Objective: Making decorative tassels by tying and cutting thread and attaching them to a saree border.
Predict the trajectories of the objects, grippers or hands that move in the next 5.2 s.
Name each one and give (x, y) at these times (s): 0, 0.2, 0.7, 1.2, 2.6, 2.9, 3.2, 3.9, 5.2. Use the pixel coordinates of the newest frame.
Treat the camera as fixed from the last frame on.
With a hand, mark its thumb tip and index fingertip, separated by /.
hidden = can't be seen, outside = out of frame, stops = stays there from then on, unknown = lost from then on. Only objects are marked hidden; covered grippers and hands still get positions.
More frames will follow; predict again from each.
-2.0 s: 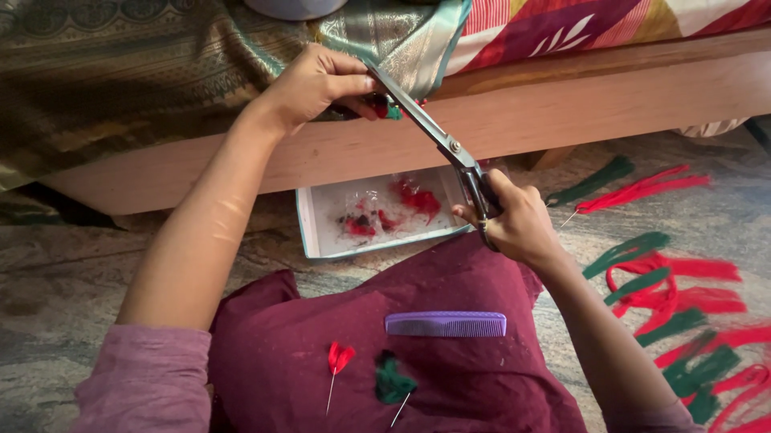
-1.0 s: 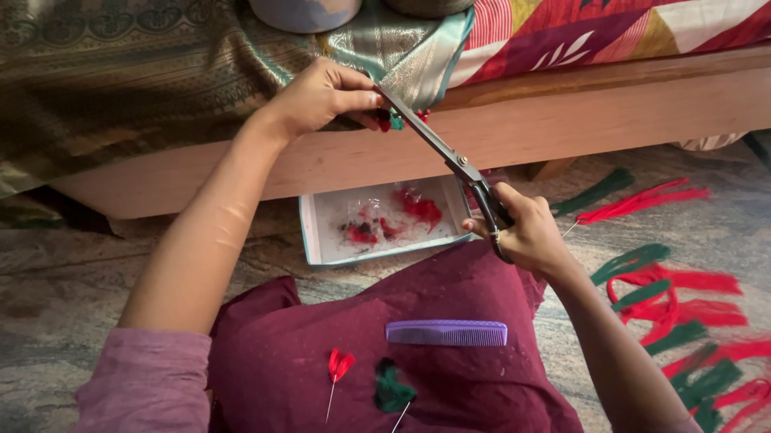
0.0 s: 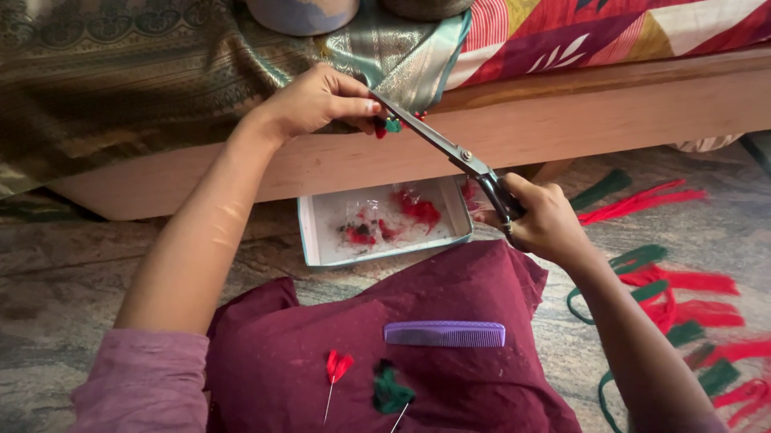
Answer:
black-handled metal scissors: (464, 158) (473, 159) (467, 153) (463, 347) hidden hidden hidden hidden hidden
green and gold saree with tassels: (217, 70) (218, 69) (217, 70) (224, 86) (225, 81) (223, 81) (225, 82) (223, 79) (236, 80)
left hand: (375, 106)/(384, 109) (376, 107)/(386, 108) (371, 109)/(382, 111) (360, 163)/(339, 151) (380, 160)/(397, 175) (392, 161)/(400, 161) (381, 153)/(394, 149) (414, 168)/(411, 168) (379, 162)/(380, 172)
right hand: (475, 219)/(503, 203) (481, 223)/(512, 206) (483, 213)/(514, 199) (482, 387)/(495, 357) (477, 121)/(473, 122) (480, 121)/(478, 124) (483, 116)/(480, 121) (482, 122)/(482, 126) (476, 131)/(474, 134)

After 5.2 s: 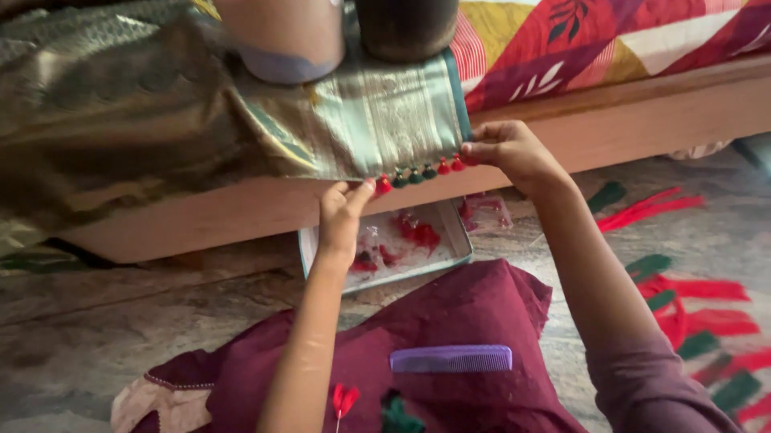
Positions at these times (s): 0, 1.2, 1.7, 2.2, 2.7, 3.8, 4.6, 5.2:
long red thread bundle: (677, 322) (677, 322) (677, 322) (677, 322) (677, 322) (679, 321) (387, 332) (276, 385)
green and gold saree with tassels: (229, 114) (384, 168) (359, 156) (329, 141) stops
left hand: (373, 182)/(374, 192) (359, 156)/(367, 159) (330, 262)/(328, 248) (267, 318)/(278, 303) (250, 325)/(263, 307) (648, 342)/(629, 260) (345, 306)/(357, 318) (176, 397)/(189, 409)
right hand: (466, 147)/(464, 150) (499, 211)/(493, 209) outside/(370, 430) (567, 297)/(568, 294) (590, 326)/(592, 325) (668, 287)/(667, 278) (474, 329)/(465, 334) (457, 338)/(455, 344)

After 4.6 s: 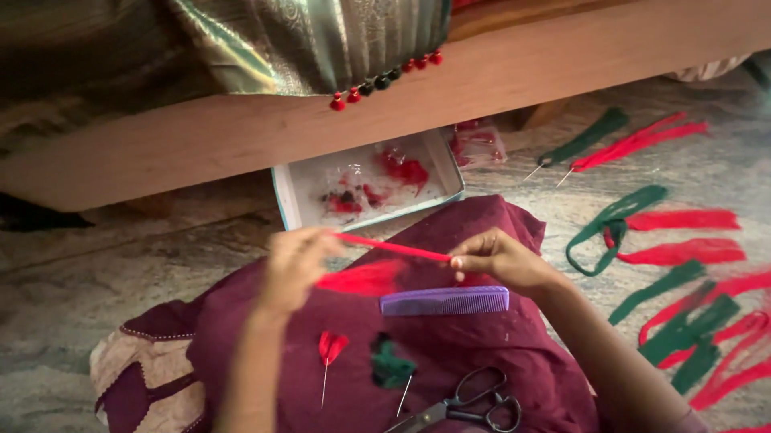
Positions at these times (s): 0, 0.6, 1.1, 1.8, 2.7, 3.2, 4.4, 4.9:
long red thread bundle: (367, 262) (263, 317) (273, 314) (270, 306) (270, 320) (264, 334) (246, 322) (244, 315)
steel sewing needle: hidden hidden hidden hidden hidden hidden (384, 208) (384, 240)
left hand: (326, 238)/(339, 251) (168, 327)/(182, 339) (159, 331)/(134, 329) (409, 277)/(395, 268) (389, 282)/(387, 278) (382, 279)/(382, 277) (362, 241)/(363, 235) (371, 254)/(374, 249)
right hand: (456, 264)/(448, 269) (442, 276)/(440, 282) (420, 276)/(417, 272) (411, 277)/(405, 278) (501, 150)/(507, 159) (506, 128)/(508, 127) (399, 212)/(399, 211) (400, 245)/(394, 241)

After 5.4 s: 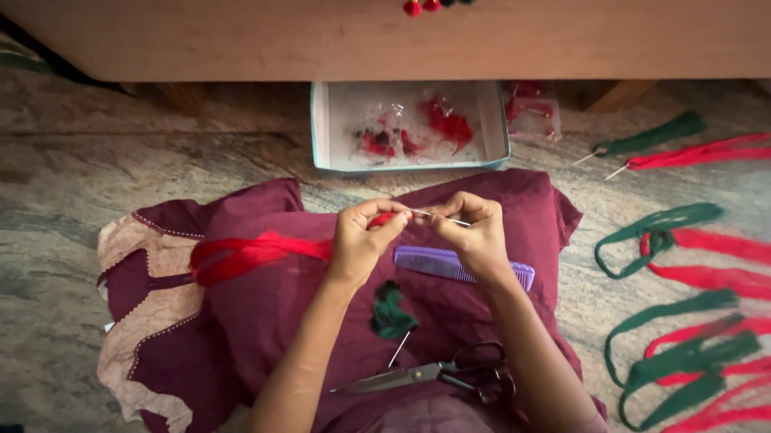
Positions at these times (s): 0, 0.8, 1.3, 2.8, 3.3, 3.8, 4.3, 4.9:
long red thread bundle: (271, 248) (275, 244) (272, 237) (273, 228) (275, 224) (269, 231) (276, 228) (270, 237)
steel sewing needle: (441, 218) (417, 206) (412, 204) (428, 242) (426, 237) (423, 232) (421, 227) (419, 179)
left hand: (405, 217)/(410, 213) (398, 204)/(399, 203) (396, 194)/(402, 194) (434, 206)/(432, 199) (422, 190)/(424, 191) (403, 169)/(401, 181) (393, 166)/(404, 195) (407, 177)/(412, 179)
right hand: (434, 216)/(438, 221) (425, 210)/(426, 216) (420, 213)/(418, 211) (434, 201)/(427, 207) (439, 193)/(432, 193) (424, 185)/(425, 180) (415, 192)/(414, 201) (426, 179)/(421, 197)

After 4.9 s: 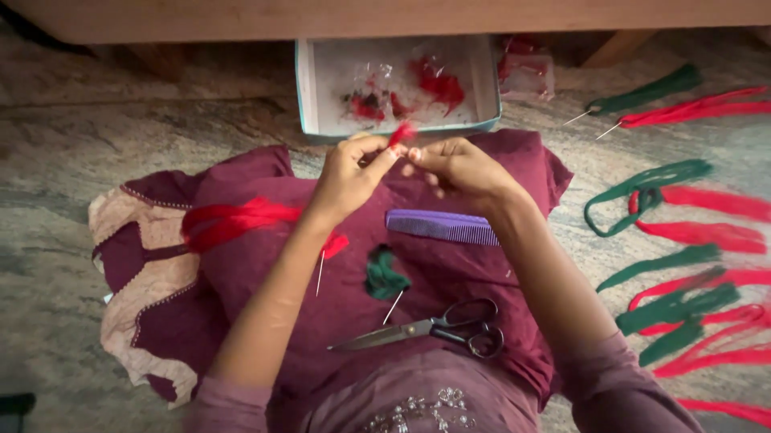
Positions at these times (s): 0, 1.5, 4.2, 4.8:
long red thread bundle: (259, 215) (354, 130) (438, 184) (426, 159)
left hand: (394, 152)/(399, 154) (360, 160)/(364, 157) (306, 288)/(316, 278) (435, 92)/(452, 82)
right hand: (413, 154)/(408, 173) (361, 20)/(389, 29) (453, 169)/(458, 166) (449, 62)/(446, 56)

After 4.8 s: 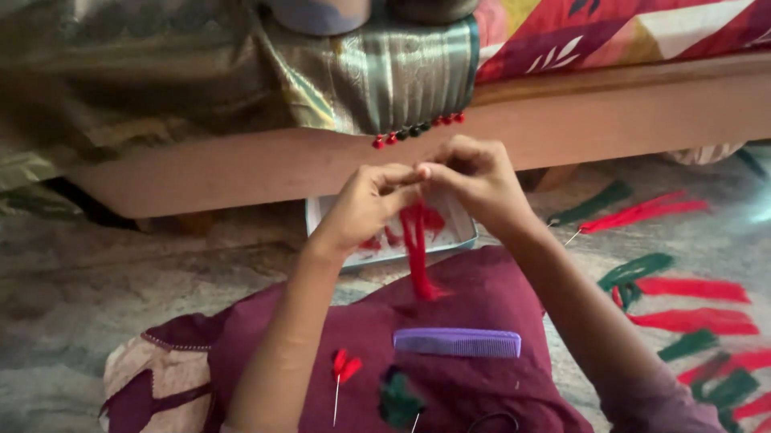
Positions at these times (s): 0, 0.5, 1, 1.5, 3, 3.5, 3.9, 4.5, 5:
purple plastic comb: (457, 343) (448, 323) (559, 290) (536, 245) (475, 301) (540, 257) (556, 258) (477, 353) (477, 353)
long red thread bundle: (416, 247) (450, 219) (517, 258) (490, 308) (476, 311) (478, 303) (477, 301) (476, 231) (432, 210)
steel sewing needle: hidden (483, 134) (449, 263) (427, 347) (414, 346) (414, 345) (410, 341) (458, 160) (432, 122)
left hand: (416, 193)/(428, 185) (481, 148)/(492, 142) (488, 300)/(501, 307) (425, 352)/(432, 342) (414, 348)/(413, 341) (412, 347)/(412, 340) (413, 338)/(409, 341) (452, 181)/(458, 186) (433, 135)/(437, 138)
right hand: (424, 173)/(421, 168) (461, 337)/(460, 308) (548, 318)/(551, 314) (540, 281)/(542, 278) (520, 337)/(516, 329) (553, 289)/(558, 288) (557, 281)/(553, 281) (463, 174)/(460, 175) (434, 96)/(433, 95)

